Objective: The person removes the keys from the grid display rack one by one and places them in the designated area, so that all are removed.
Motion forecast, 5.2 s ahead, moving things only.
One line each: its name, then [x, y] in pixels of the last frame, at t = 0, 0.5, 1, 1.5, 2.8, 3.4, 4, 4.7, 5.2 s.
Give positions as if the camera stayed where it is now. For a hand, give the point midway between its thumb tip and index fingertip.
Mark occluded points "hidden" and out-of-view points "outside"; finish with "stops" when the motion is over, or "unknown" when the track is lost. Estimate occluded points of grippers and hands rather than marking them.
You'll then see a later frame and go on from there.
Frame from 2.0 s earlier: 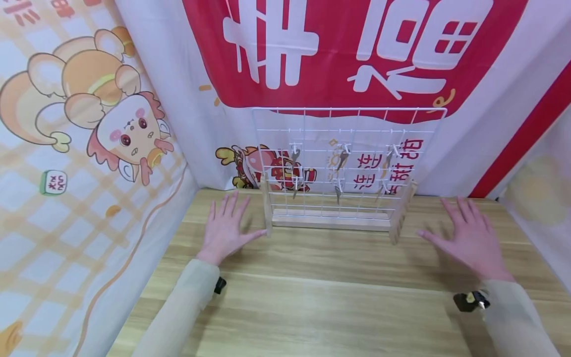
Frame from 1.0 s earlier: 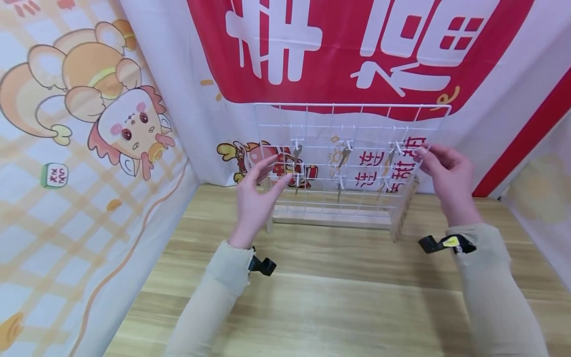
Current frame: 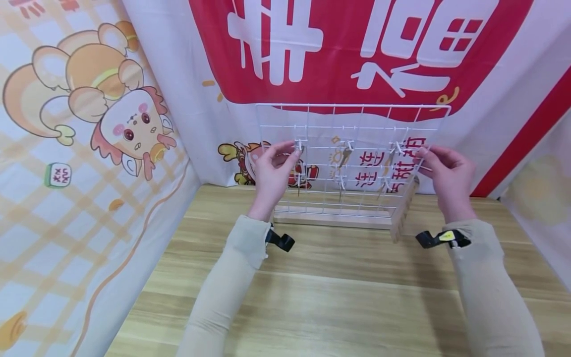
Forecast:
silver key: [298, 154] [299, 155] [299, 158] [299, 161] [303, 208] [317, 243] [348, 269] [369, 266] [368, 268]
left hand: [293, 148] [295, 148] [296, 149] [292, 150] [294, 200] [312, 234] [343, 257] [365, 255] [364, 256]

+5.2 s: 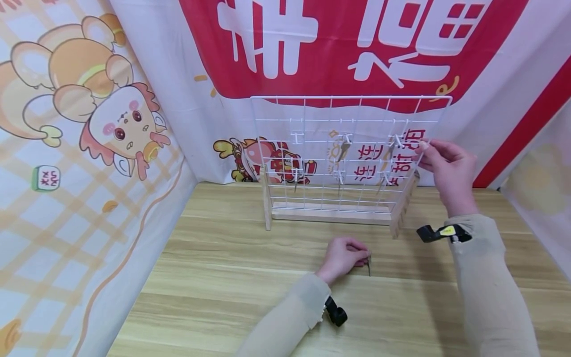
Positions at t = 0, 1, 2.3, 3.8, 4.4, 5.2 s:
left hand: [364, 252] [359, 254] [336, 172] [343, 144] stops

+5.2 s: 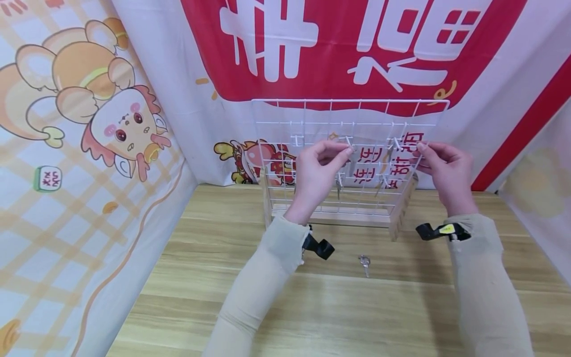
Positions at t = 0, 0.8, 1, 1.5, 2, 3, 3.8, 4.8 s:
silver key: [348, 159] [339, 191] [335, 205] [341, 243] [347, 264] stops
left hand: [345, 149] [331, 182] [328, 196] [333, 236] [340, 255] [338, 258] [342, 227] [386, 155]

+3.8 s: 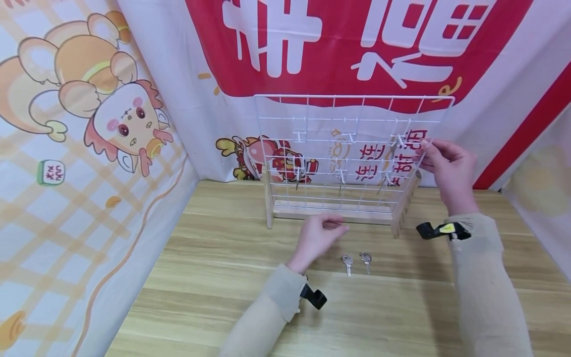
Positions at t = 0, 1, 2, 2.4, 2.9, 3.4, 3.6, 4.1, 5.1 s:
silver key with angular head: [393, 150] [393, 150] [394, 153] [396, 154] [399, 154] [403, 155] [404, 155] [405, 157] [355, 205]
left hand: [344, 224] [389, 152] [394, 144] [393, 143] [394, 143] [399, 145] [401, 145] [400, 147] [351, 195]

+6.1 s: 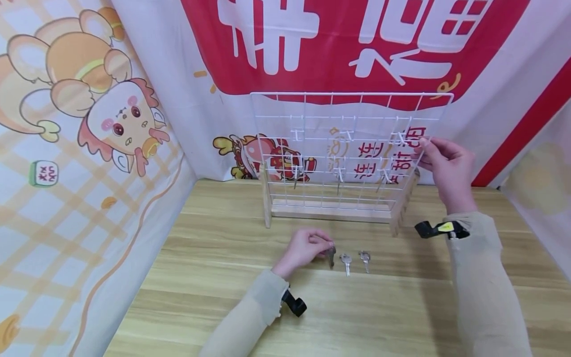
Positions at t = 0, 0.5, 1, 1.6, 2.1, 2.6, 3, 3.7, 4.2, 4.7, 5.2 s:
left hand: [328, 243] [326, 250] [327, 251] [326, 251] [325, 243] [302, 197] [287, 180] [291, 173] [291, 173] [292, 176] [293, 178]

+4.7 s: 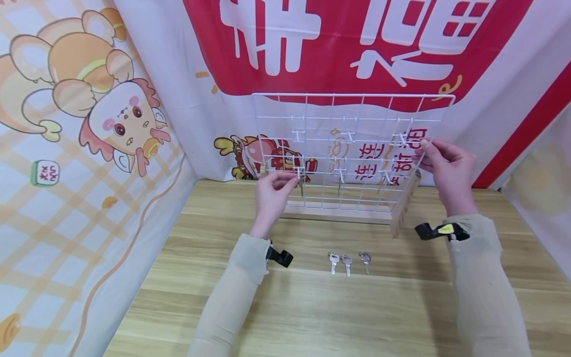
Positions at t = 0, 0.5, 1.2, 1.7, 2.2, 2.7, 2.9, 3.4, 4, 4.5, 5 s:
silver key: [301, 185] [303, 187] [305, 217] [303, 237] [304, 249] [310, 260] stops
left hand: [293, 177] [294, 179] [298, 210] [296, 229] [298, 240] [304, 249] [304, 250] [303, 252] [304, 251] [312, 220] [324, 193]

